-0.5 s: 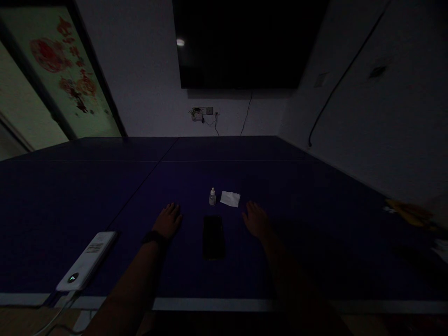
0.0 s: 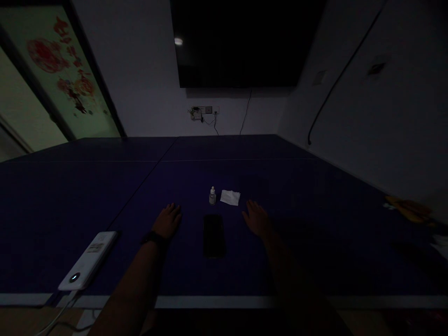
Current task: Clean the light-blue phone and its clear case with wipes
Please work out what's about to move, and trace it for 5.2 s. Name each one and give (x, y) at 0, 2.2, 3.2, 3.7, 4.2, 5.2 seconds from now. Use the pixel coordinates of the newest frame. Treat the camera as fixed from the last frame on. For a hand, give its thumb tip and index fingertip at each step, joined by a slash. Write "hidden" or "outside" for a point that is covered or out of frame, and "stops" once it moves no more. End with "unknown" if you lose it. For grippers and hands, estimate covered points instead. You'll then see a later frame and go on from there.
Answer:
light-blue phone: (214, 235) (212, 218) (213, 221) stops
clear patterned phone case: (214, 235) (212, 218) (213, 221) stops
left hand: (180, 215)/(180, 207) (199, 205)/(222, 207) (201, 207)/(219, 210) (201, 208)/(219, 211) (201, 208)/(218, 211) (203, 211)/(218, 210)
right hand: (243, 212)/(246, 204) (224, 206)/(215, 210) (222, 212)/(222, 221) (221, 213)/(220, 220) (223, 211)/(217, 211) (217, 205)/(215, 204)

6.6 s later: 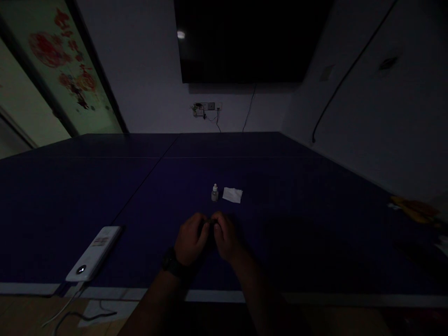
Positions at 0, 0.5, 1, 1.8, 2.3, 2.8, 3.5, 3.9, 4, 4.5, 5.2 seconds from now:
light-blue phone: (211, 231) (212, 233) (212, 237) (212, 245) (216, 246) (214, 246) (212, 243) (214, 241) (215, 242) (220, 240) (226, 228)
clear patterned phone case: (211, 231) (212, 233) (212, 238) (212, 245) (216, 246) (214, 245) (211, 243) (212, 241) (213, 241) (217, 240) (215, 229)
left hand: (209, 224)/(209, 228) (209, 226)/(211, 230) (210, 232)/(210, 235) (210, 239)/(210, 244) (214, 237)/(211, 248) (212, 237)/(207, 246) (208, 225)/(203, 236) (213, 223)/(208, 235) (216, 224)/(211, 236) (219, 223)/(214, 234) (216, 215)/(216, 219)
right hand: (214, 224)/(210, 227) (216, 227)/(213, 231) (215, 232)/(211, 236) (214, 239)/(210, 243) (219, 239)/(215, 245) (216, 239)/(214, 243) (209, 246)/(211, 231) (208, 237)/(213, 231) (210, 237)/(216, 235) (218, 233)/(218, 236) (218, 237)/(231, 215)

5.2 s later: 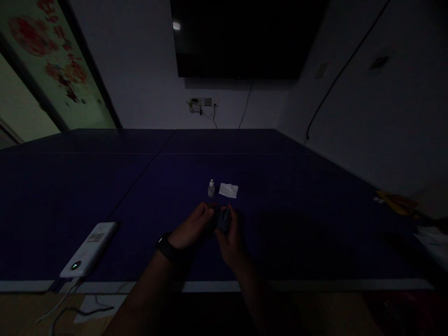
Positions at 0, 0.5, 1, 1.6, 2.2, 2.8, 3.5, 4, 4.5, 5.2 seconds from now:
light-blue phone: (223, 221) (227, 225) (228, 227) stops
clear patterned phone case: (211, 222) (200, 227) (199, 225) (199, 226) (198, 227) (198, 227) (196, 224) (202, 218) (204, 214) (209, 220)
white wipe: (228, 190) (228, 190) (228, 190) (228, 190) (228, 190) (227, 190) (233, 186) (250, 186) (238, 189) (212, 194)
left hand: (213, 209)/(213, 213) (196, 197)/(194, 203) (198, 206)/(194, 204) (197, 211)/(193, 211) (192, 209)/(190, 208) (175, 207)/(176, 209) (207, 225)/(189, 221) (208, 219)/(201, 207) (202, 200)/(212, 203) (201, 199)/(218, 206)
right hand: (215, 230)/(227, 209) (240, 200)/(226, 204) unknown

